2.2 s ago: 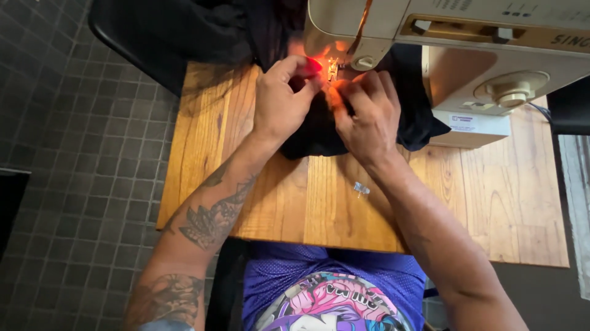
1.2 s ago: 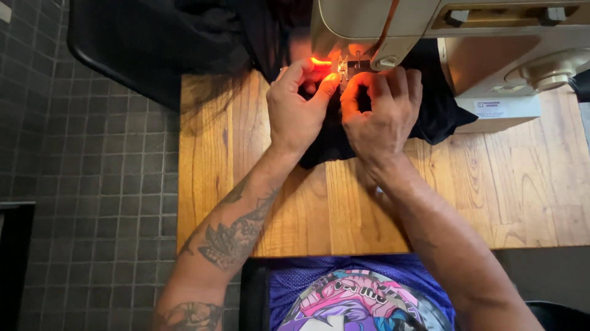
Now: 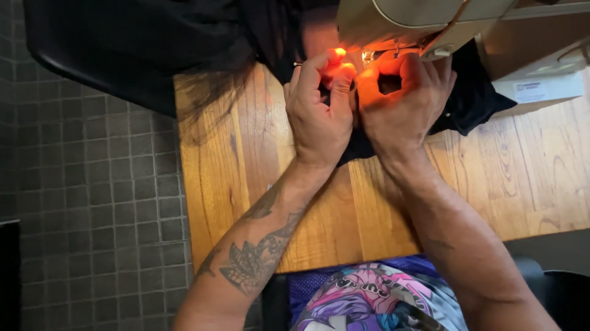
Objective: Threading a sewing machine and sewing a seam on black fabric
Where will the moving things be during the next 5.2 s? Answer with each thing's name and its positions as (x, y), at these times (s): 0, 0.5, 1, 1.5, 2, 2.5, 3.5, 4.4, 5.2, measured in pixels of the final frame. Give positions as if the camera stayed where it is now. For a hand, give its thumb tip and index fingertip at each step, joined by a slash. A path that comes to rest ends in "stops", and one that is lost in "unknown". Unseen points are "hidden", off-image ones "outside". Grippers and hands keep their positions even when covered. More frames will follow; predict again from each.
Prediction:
left hand: (346, 72)/(338, 59) (308, 45)/(316, 28) outside (311, 26)/(337, 2) (316, 58)/(334, 13) (321, 57)/(335, 11) (321, 56)/(335, 10) (320, 59)/(332, 12) (306, 68)/(333, 48)
right hand: (376, 71)/(392, 80) (376, 76)/(392, 82) (377, 74)/(394, 81) (375, 71)/(392, 75) (373, 77)/(391, 78) (377, 73)/(391, 85) (384, 66)/(384, 80) (384, 66)/(387, 80) (371, 71)/(366, 76)

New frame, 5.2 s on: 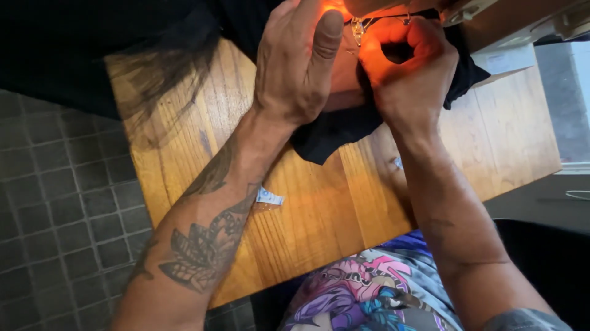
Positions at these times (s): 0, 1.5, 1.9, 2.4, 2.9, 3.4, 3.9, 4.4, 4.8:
left hand: (332, 26)/(339, 7) (324, 23)/(340, 10) (323, 21)/(331, 21) (322, 21)/(324, 31) (322, 22)/(325, 28) (324, 19)/(323, 34) (330, 16)/outside (332, 12)/outside (333, 12)/outside
right hand: (372, 39)/(368, 45) (370, 34)/(381, 57) (375, 35)/(384, 58) (375, 33)/(384, 57) (373, 32)/(381, 48) (369, 29)/(379, 43) (375, 38)/(389, 49) (374, 31)/(392, 48) (376, 28)/(391, 46)

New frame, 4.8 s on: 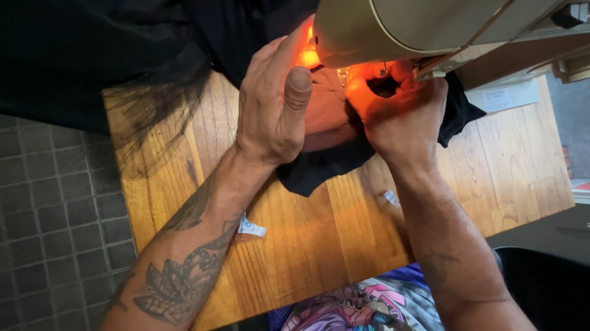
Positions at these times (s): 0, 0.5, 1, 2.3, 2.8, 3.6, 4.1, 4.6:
black sewing thread: (347, 87) (345, 87) (344, 86) (344, 84) (347, 87) (361, 113) (364, 121) (358, 137)
left hand: (298, 78)/(310, 20) (296, 79)/(311, 19) (296, 79)/(309, 21) (298, 76)/(305, 18) (312, 79)/(307, 18) (402, 295)/(387, 287) (404, 241)/(373, 212) (353, 140)/(346, 127)
right hand: (360, 74)/(373, 94) (358, 76)/(371, 95) (358, 81)/(366, 99) (353, 77)/(372, 90) (359, 82)/(364, 89) (359, 127)/(370, 123) (361, 135)/(366, 128) (363, 150)/(367, 144)

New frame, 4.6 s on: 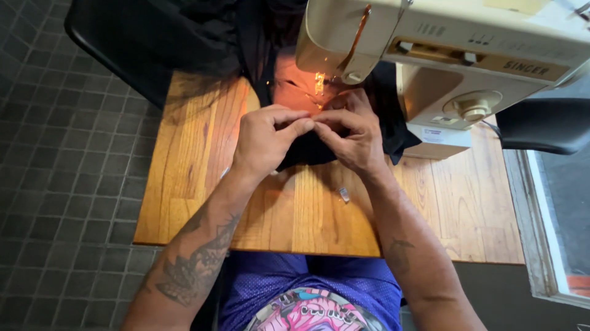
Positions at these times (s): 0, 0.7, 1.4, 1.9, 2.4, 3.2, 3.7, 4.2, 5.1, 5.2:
black sewing thread: (313, 117) (309, 119) (311, 116) (312, 98) (315, 92) (317, 88) (321, 91) stops
left hand: (313, 122)/(310, 113) (301, 114)/(301, 111) (307, 117)/(307, 115) (273, 106)/(273, 111) (278, 108)/(285, 91) (278, 111)/(305, 80) stops
right hand: (313, 123)/(315, 116) (312, 121)/(314, 115) (311, 121)/(312, 117) (310, 105)/(314, 104) (323, 93)/(322, 91) (327, 90)/(325, 99) (329, 93)/(328, 102) (327, 91)/(323, 101) (331, 93)/(324, 104) (331, 93)/(325, 101)

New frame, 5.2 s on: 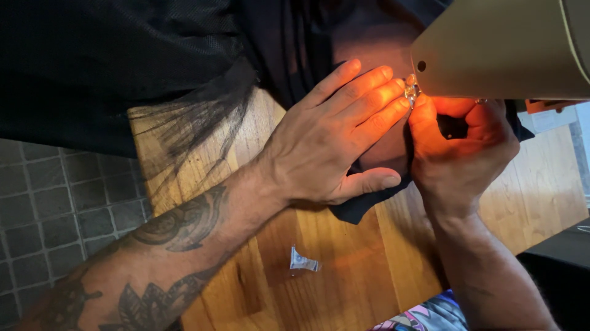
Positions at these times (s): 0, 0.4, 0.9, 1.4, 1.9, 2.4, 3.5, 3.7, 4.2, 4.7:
black sewing thread: (416, 97) (417, 97) (419, 97) (419, 95) (409, 119) (399, 134) (420, 98) stops
left hand: (400, 181)/(408, 100) (401, 181)/(409, 100) (401, 180)/(409, 102) (401, 181)/(408, 101) (402, 153)/(403, 108) (395, 134)/(387, 136) (385, 133)/(372, 133) (385, 135)/(374, 134) stops
right hand: (432, 105)/(430, 124) (432, 103)/(429, 125) (435, 103)/(431, 119) (431, 95)/(432, 122) (418, 115)/(423, 117) (399, 135)/(409, 132) (441, 110)/(443, 128) (440, 111)/(442, 134) (435, 107)/(427, 117) (435, 107)/(430, 122)

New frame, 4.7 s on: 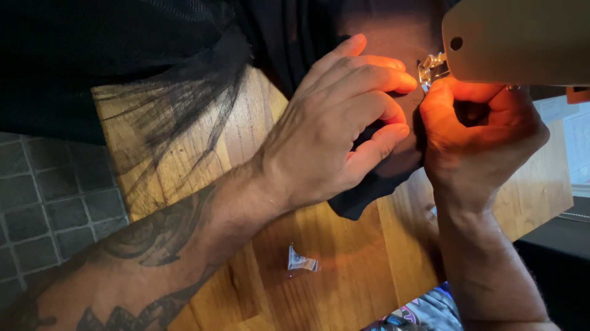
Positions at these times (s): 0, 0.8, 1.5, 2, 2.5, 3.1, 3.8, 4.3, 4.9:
right hand: (449, 93)/(445, 111) (450, 89)/(448, 120) (450, 93)/(447, 117) (448, 95)/(448, 129) (453, 92)/(447, 122) (457, 93)/(464, 132) (455, 91)/(458, 127) (456, 87)/(449, 107) (453, 82)/(446, 99)

